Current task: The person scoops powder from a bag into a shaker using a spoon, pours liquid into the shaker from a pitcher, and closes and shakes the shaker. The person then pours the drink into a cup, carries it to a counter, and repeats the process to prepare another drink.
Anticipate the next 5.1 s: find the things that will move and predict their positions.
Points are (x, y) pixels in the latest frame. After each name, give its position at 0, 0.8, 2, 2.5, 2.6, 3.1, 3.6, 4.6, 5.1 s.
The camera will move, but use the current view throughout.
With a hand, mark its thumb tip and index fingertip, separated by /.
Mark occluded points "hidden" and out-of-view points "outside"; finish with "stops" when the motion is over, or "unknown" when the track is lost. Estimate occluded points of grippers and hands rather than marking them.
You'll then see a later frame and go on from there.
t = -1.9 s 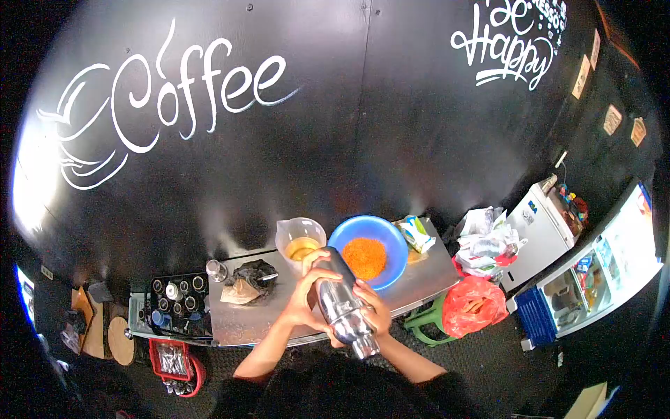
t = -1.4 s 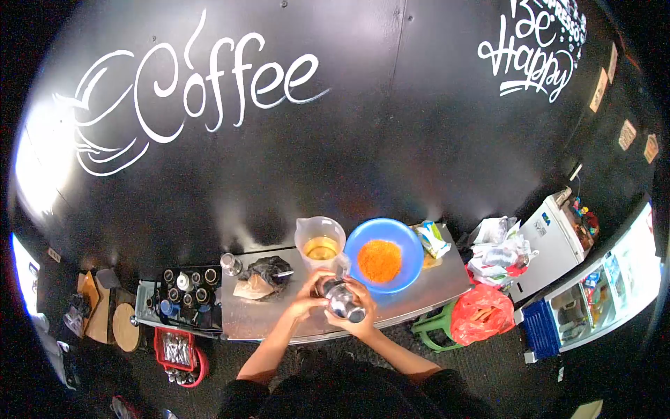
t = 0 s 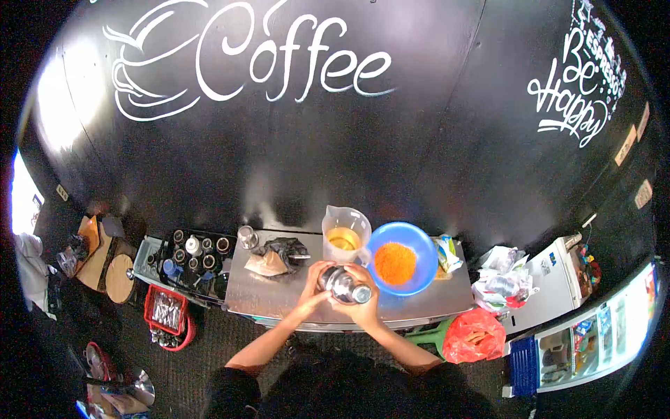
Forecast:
steel shaker tumbler: (332, 279) (352, 275) (339, 291) (334, 291) (332, 283) (329, 280) (322, 288) (297, 272) (253, 258)
steel shaker lid: (353, 290) (374, 329) (353, 291) (353, 332) (351, 290) (342, 312) (331, 291) (312, 247) (268, 239)
left hand: (333, 299)/(331, 264) (359, 330)/(351, 257) (334, 307)/(330, 281) (339, 309)/(325, 269) (328, 299)/(321, 267) (326, 293)/(324, 267) (310, 290)/(316, 275) (308, 289)/(287, 264) (268, 276)/(264, 243)
right hand: (332, 297)/(348, 270) (351, 312)/(365, 290) (334, 301)/(350, 278) (328, 325)/(345, 297) (327, 298)/(346, 267) (317, 310)/(343, 282) (314, 301)/(332, 277) (291, 263)/(315, 243) (244, 257)/(266, 227)

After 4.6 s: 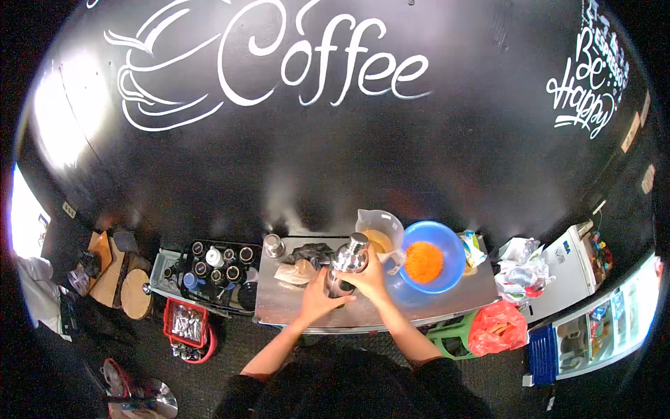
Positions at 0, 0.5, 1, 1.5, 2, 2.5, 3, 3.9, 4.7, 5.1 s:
steel shaker tumbler: (339, 281) (297, 271) (286, 278) (280, 285) (297, 287) (341, 301) (360, 315) (327, 291) stops
steel shaker lid: (353, 253) (309, 250) (302, 260) (294, 259) (308, 255) (348, 266) (376, 265) (358, 287) stops
left hand: (349, 296)/(326, 273) (312, 288)/(304, 254) (294, 301)/(296, 259) (281, 306)/(298, 264) (300, 309)/(313, 265) (333, 323)/(348, 284) (359, 345)/(366, 295) (337, 304)/(318, 278) (303, 310)/(295, 294) (248, 304)/(242, 294)
right hand: (335, 273)/(356, 249) (289, 272)/(310, 238) (281, 279)/(300, 245) (282, 290)/(278, 245) (307, 293)/(288, 246) (361, 299)/(320, 259) (402, 294)/(354, 264) (344, 296)/(366, 284) (341, 284)/(348, 273) (275, 284)/(275, 270)

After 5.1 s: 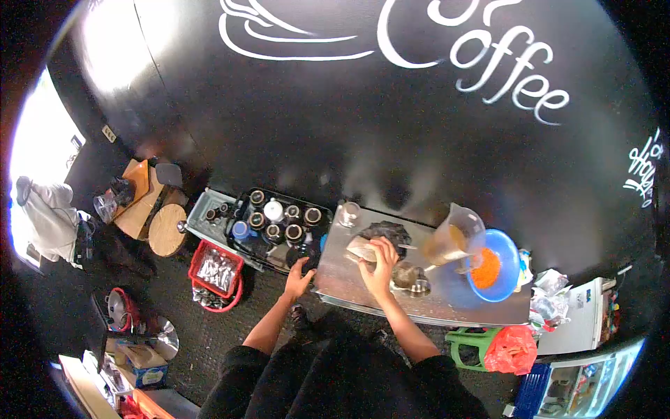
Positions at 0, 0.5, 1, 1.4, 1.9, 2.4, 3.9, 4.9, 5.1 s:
black cup with white interior: (273, 233) (273, 233) (272, 229) (272, 228) (265, 226) (319, 237) (378, 281) stops
left hand: (313, 271)/(307, 259) (269, 277)/(267, 259) (267, 284)/(265, 258) unknown
right hand: (362, 260)/(368, 246) (290, 257)/(291, 252) (271, 243)/(267, 223) (272, 243)/(263, 226) (258, 239)/(266, 214) (313, 261)/(338, 238) (399, 300)/(417, 272) (395, 299)/(399, 271) (395, 300)/(399, 272)

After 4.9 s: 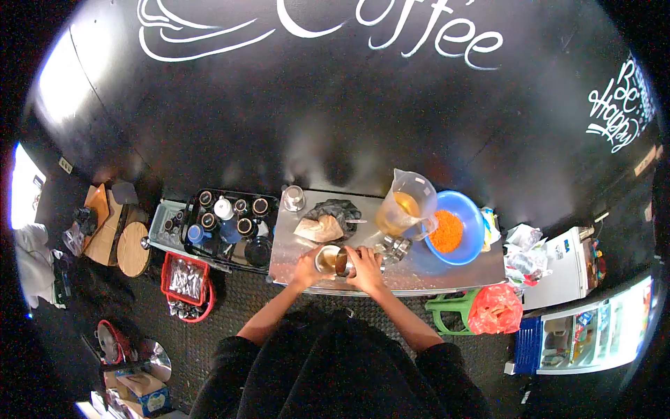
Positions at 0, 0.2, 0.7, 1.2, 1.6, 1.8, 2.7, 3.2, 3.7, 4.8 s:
steel shaker tumbler: (356, 262) (356, 264) (358, 264) (358, 263) (358, 263) (357, 263) (358, 257) (354, 256) (364, 251) (369, 250)
right hand: (351, 277)/(348, 248) (351, 278)/(349, 248) (350, 277)/(348, 246) (347, 278)/(346, 246) (346, 278)/(345, 244) (345, 279)/(345, 244) (349, 277)/(341, 244) (349, 265)/(334, 246) (356, 266)/(374, 238) (371, 274)/(399, 250)

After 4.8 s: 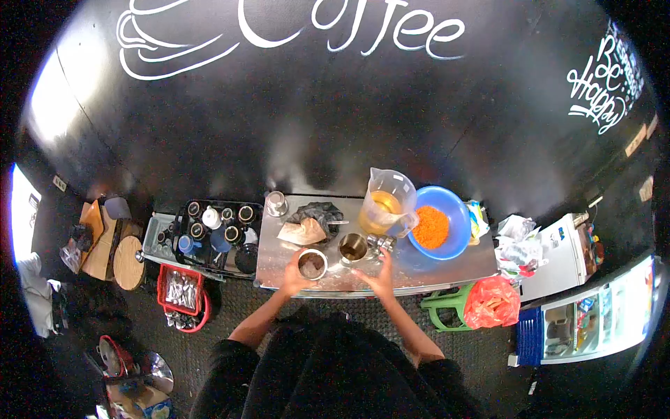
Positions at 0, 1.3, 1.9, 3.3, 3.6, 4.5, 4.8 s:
black cup with white interior: (311, 265) (201, 375) outside hidden hidden hidden hidden
left hand: (318, 281)/(306, 249) (226, 380)/(187, 355) outside unknown
right hand: (354, 273)/(381, 248) (221, 342)/(218, 342) (144, 401)/(147, 402) unknown

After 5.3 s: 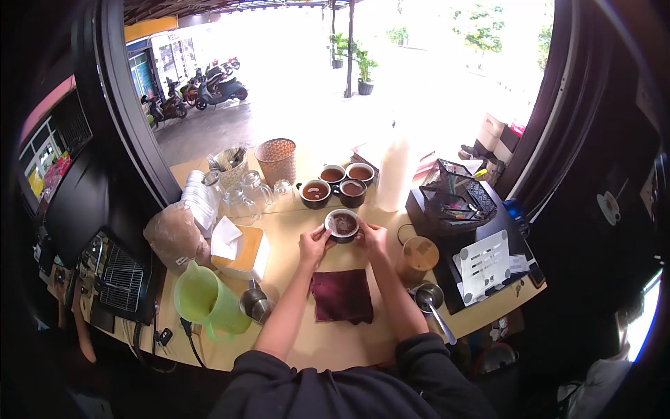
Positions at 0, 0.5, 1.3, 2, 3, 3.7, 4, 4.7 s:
black cup with white interior: (342, 225) (360, 214) (373, 208) (361, 230) hidden hidden hidden hidden
left hand: (329, 229)/(328, 222) (350, 218)/(346, 214) (368, 217)/(359, 210) (357, 320)/(360, 295) outside outside outside unknown
right hand: (358, 216)/(356, 224) (382, 212)/(377, 214) (388, 211)/(390, 207) (377, 327)/(383, 312) outside outside outside unknown

